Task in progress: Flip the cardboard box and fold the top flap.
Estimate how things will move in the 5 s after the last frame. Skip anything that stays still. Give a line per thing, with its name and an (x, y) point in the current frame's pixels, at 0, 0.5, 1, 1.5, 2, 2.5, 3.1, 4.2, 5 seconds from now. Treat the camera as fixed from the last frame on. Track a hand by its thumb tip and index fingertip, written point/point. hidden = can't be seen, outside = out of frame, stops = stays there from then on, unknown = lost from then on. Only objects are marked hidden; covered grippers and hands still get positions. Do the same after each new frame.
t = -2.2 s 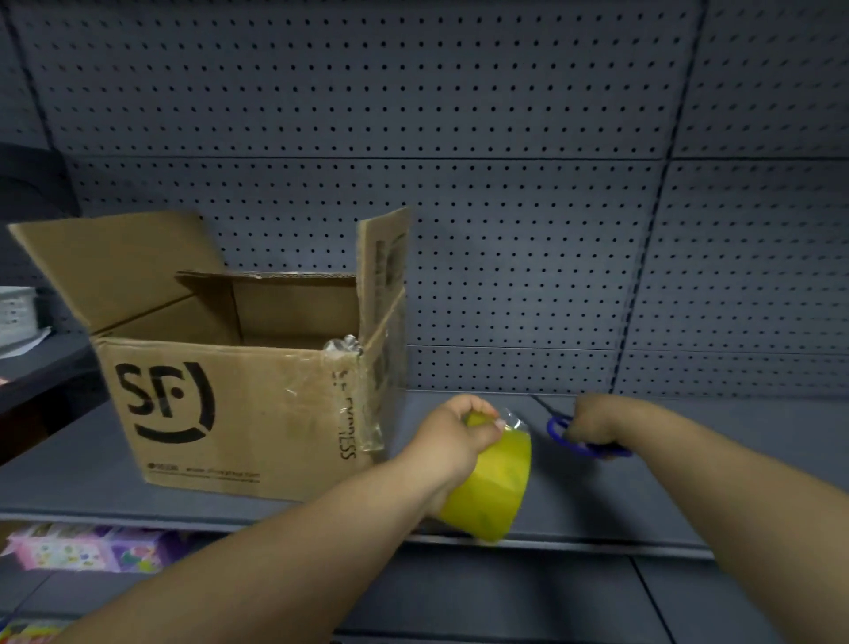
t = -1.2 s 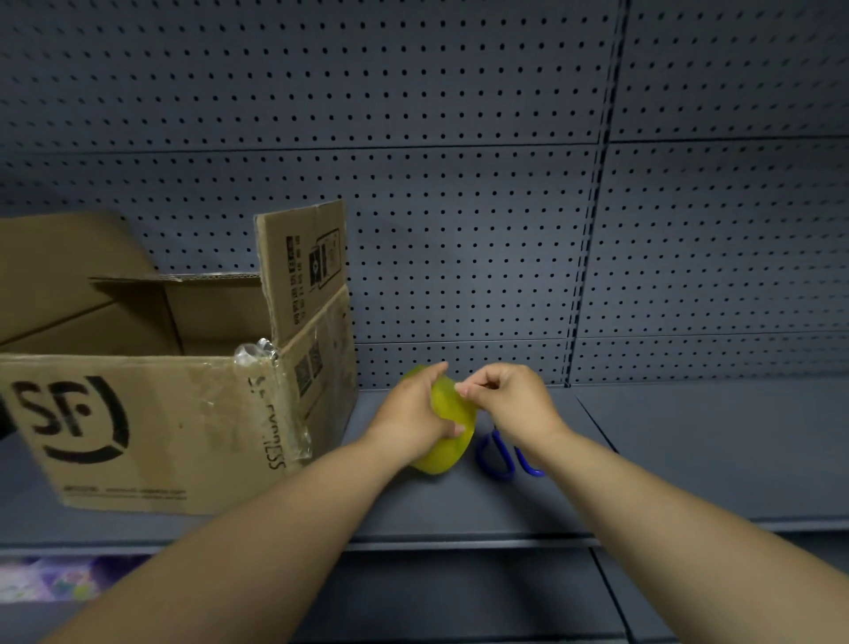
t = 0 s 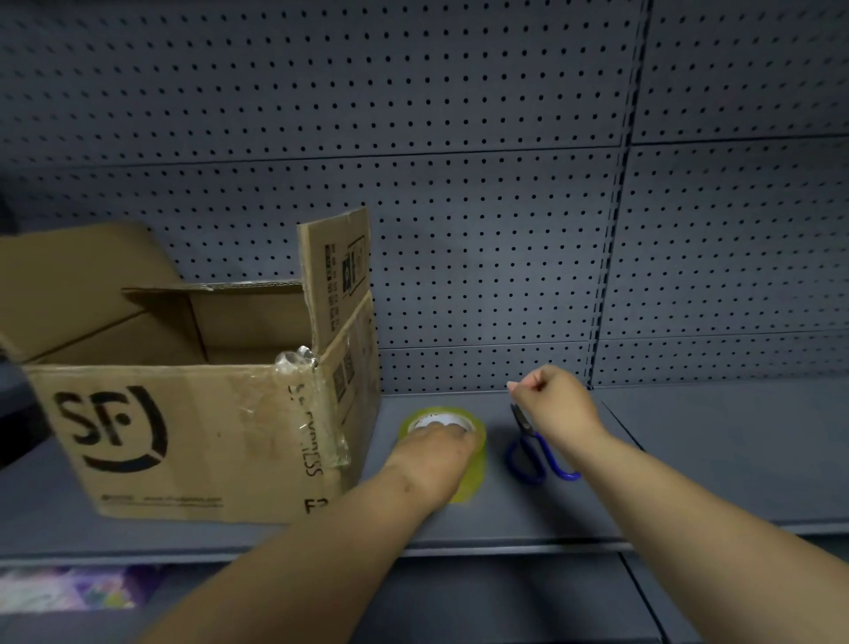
yellowish packing tape roll: (443, 454) (425, 456) stops
left hand: (444, 474)/(463, 435) (278, 374)/(288, 354) (301, 367)/(319, 356) (313, 363)/(340, 358) (318, 362)/(335, 352) (313, 367)/(324, 345) (317, 376)/(308, 351) (294, 354)/(313, 339) (299, 383)/(325, 393)
right hand: (509, 379)/(521, 394) (335, 364)/(332, 353) (308, 367)/(314, 363) (333, 347)/(335, 331) (334, 356)/(328, 342) (320, 398)/(340, 408) (334, 427)/(345, 420) (336, 444)/(340, 438) (336, 433)/(339, 427)

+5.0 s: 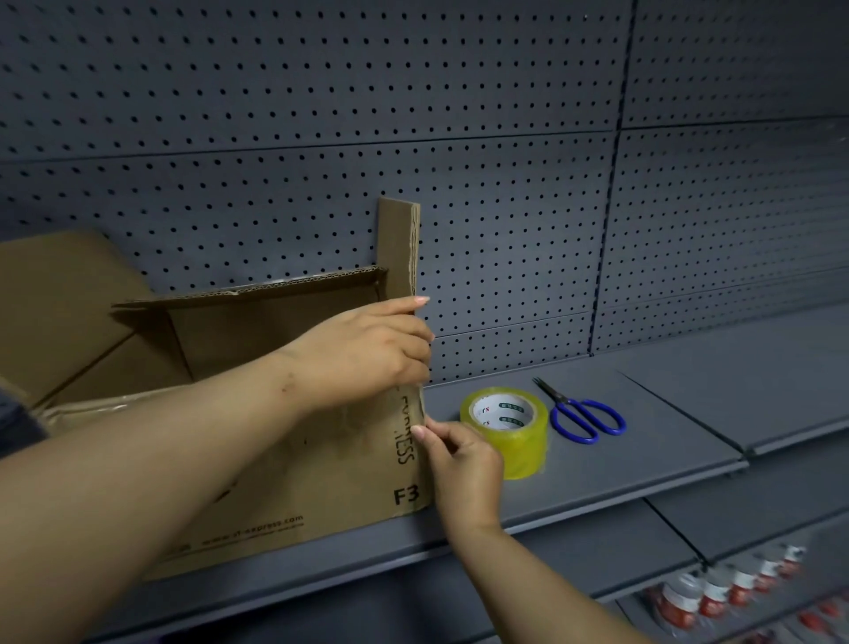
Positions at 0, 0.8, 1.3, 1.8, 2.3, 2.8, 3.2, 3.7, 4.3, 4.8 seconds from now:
brown SF cardboard box: (252, 414) (252, 414) (252, 414) (252, 414) (266, 410) (304, 426) (294, 478) (99, 571) (208, 512) (280, 424)
yellowish packing tape roll: (504, 432) (504, 432) (504, 432) (510, 428) (555, 411) (539, 414) stops
left hand: (386, 380)/(418, 385) (409, 373)/(409, 384) (412, 381)/(410, 390) (427, 352)/(462, 339) (425, 307)/(359, 289) (407, 340)/(395, 339) (162, 482)/(185, 425) (12, 541)/outside outside/(34, 422) (27, 346)/(87, 381)
right hand: (417, 427)/(417, 421) (417, 406)/(414, 407) (420, 437)/(417, 437) (488, 444)/(483, 417) (526, 410)/(531, 385) (489, 327)/(485, 307) (406, 334)/(405, 323) (178, 489)/(204, 494) (275, 408)/(303, 334) (286, 333)/(325, 297)

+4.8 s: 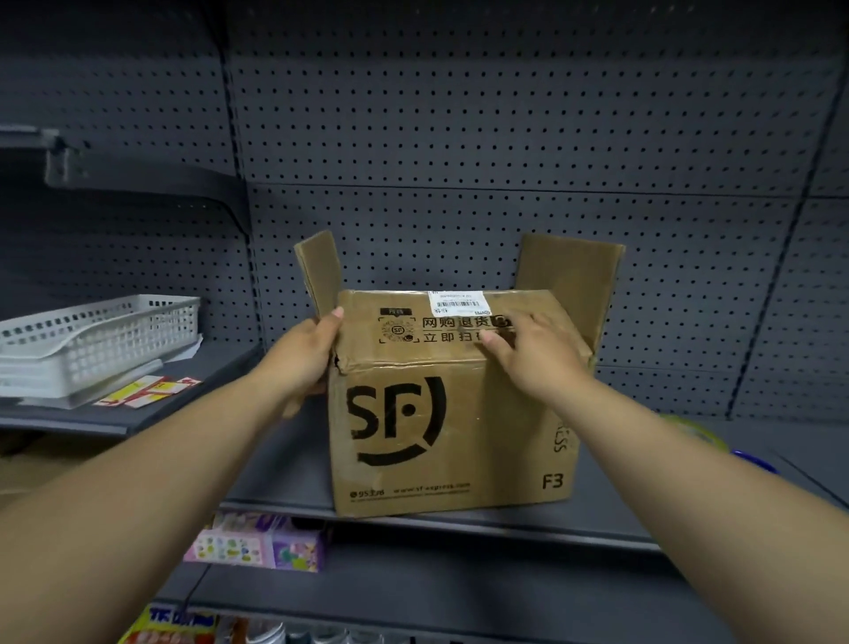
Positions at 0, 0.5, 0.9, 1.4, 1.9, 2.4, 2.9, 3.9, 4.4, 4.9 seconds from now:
yellowish packing tape roll: (692, 433) (692, 433) (692, 433) (692, 433) (692, 433) (692, 433) (692, 433) (692, 433) (692, 433) (683, 455)
left hand: (342, 301)/(358, 331) (346, 295)/(351, 319) (325, 309)/(339, 322) (338, 295)/(348, 321) (353, 403)/(358, 365) (351, 388)/(350, 359) (349, 385)/(353, 359) (347, 378)/(333, 349) (490, 317)/(467, 280) (597, 351)/(570, 321)
right hand: (480, 326)/(504, 306) (418, 295)/(445, 273) (415, 272)/(445, 248) (416, 269)/(450, 241) (344, 327)/(346, 283) (329, 360)/(324, 340) (331, 349)/(337, 347) (349, 342)/(336, 315) (600, 336)/(599, 337) (691, 447)/(681, 427)

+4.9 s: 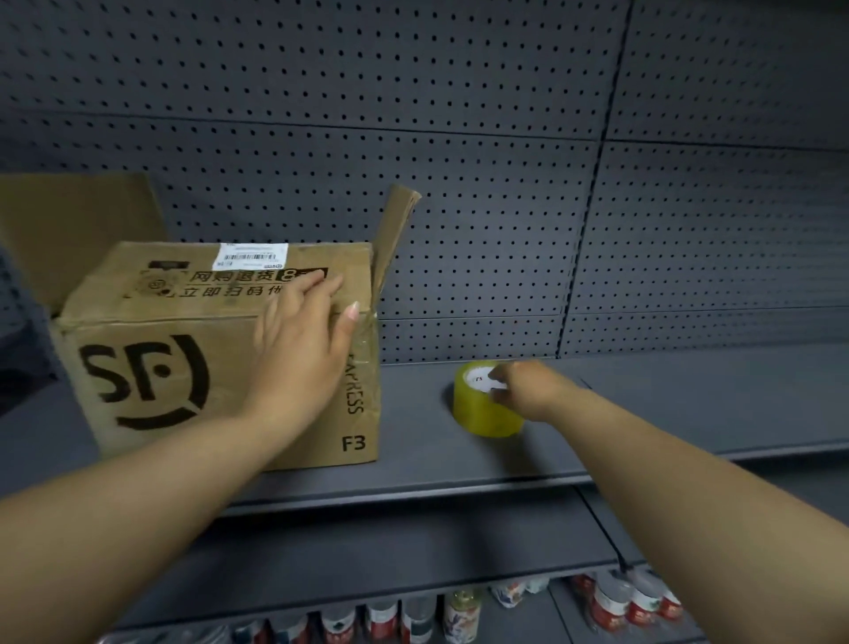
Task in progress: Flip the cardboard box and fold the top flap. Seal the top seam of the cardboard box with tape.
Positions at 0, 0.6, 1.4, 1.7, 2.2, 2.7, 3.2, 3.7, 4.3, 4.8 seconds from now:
brown SF cardboard box: (223, 352) (241, 356) stops
yellowish packing tape roll: (490, 398) (482, 343) (303, 319) (76, 346) outside (25, 369) (51, 365) (35, 288) (68, 313) (45, 328)
left hand: (351, 303)/(336, 272) (403, 302)/(397, 272) (279, 349)/(303, 292) outside/(28, 315) outside outside (5, 277)/outside outside (26, 176)/(4, 198) outside
right hand: (491, 390)/(490, 372) (474, 303)/(489, 319) (333, 201)/(306, 254) (86, 186)/(38, 266) outside outside outside outside outside/(9, 291) (108, 245)/(156, 261)

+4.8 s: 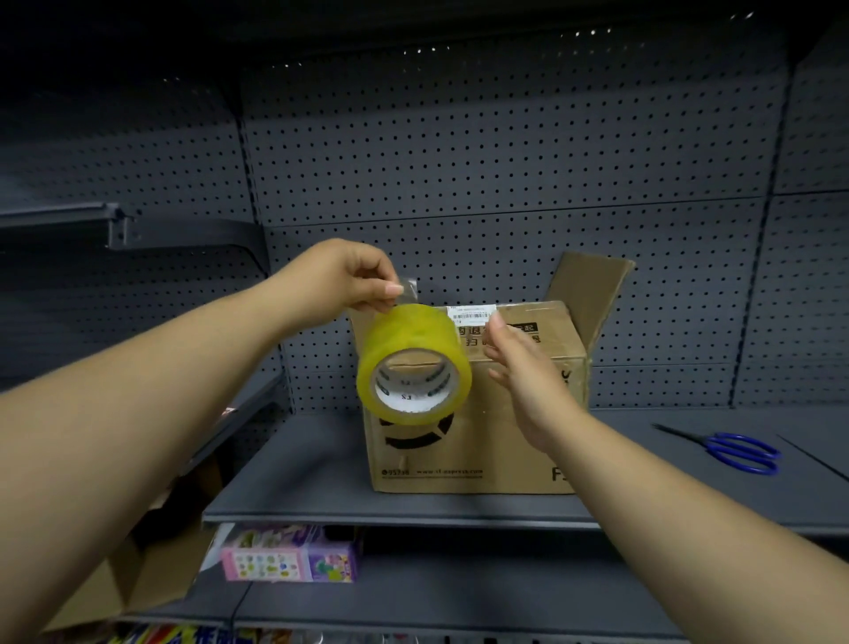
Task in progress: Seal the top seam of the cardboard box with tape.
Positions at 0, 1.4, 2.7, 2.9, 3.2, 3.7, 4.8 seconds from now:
yellowish packing tape roll: (414, 365) (342, 442) (348, 431) (328, 430) (333, 436) (335, 425) (323, 419)
left hand: (402, 290)/(399, 295) (358, 375)/(354, 375) (357, 385)/(369, 378) (350, 379)/(375, 382) (341, 370)/(376, 366) (357, 360)/(341, 348) (350, 354)/(340, 376)
right hand: (485, 312)/(472, 321) (318, 453)/(328, 450) (328, 425)/(328, 427) (326, 424)/(329, 425) (332, 432)/(333, 429) (311, 431)/(322, 430) (290, 429)/(304, 425)

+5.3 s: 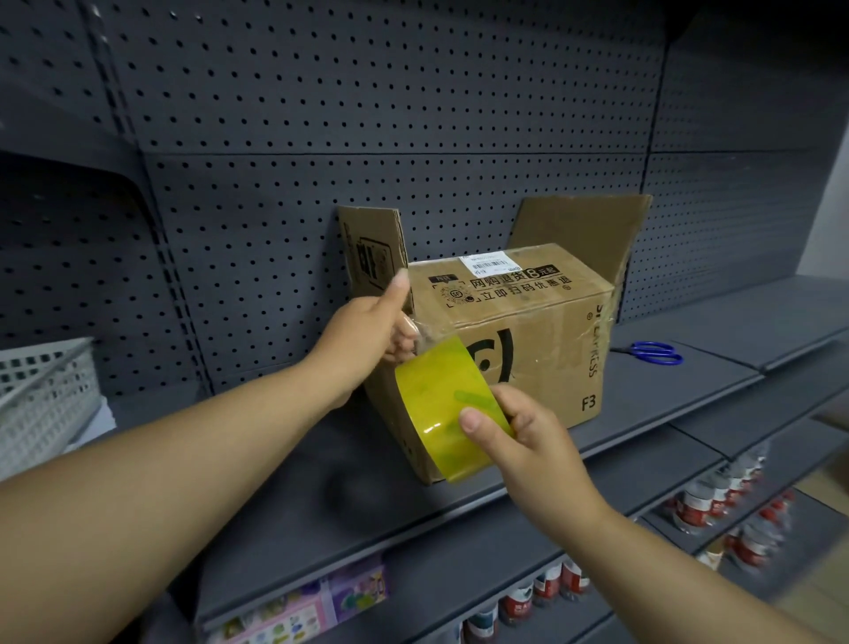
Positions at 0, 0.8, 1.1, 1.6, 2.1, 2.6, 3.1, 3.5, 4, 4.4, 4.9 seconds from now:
yellowish packing tape roll: (452, 408) (439, 407) (441, 407) (436, 403) (433, 404) (430, 426) (435, 474) (434, 475) (436, 472) (436, 473) (428, 469)
left hand: (413, 275)/(415, 333) (423, 329)/(388, 336) (416, 333)/(409, 316) (402, 339)/(431, 330) (418, 339)/(444, 323) (412, 329)/(446, 322) (417, 328)/(447, 320) (411, 329)/(450, 325) (407, 339)/(445, 340) (415, 375)/(447, 349) (420, 367)/(451, 353)
right hand: (455, 410)/(449, 415) (444, 407)/(433, 407) (446, 402)/(437, 405) (443, 400)/(433, 402) (442, 399)/(434, 403) (430, 426)/(422, 411) (432, 437)/(423, 465) (433, 417)/(429, 453) (435, 411)/(430, 449) (437, 414)/(430, 443) (427, 461)/(409, 466)

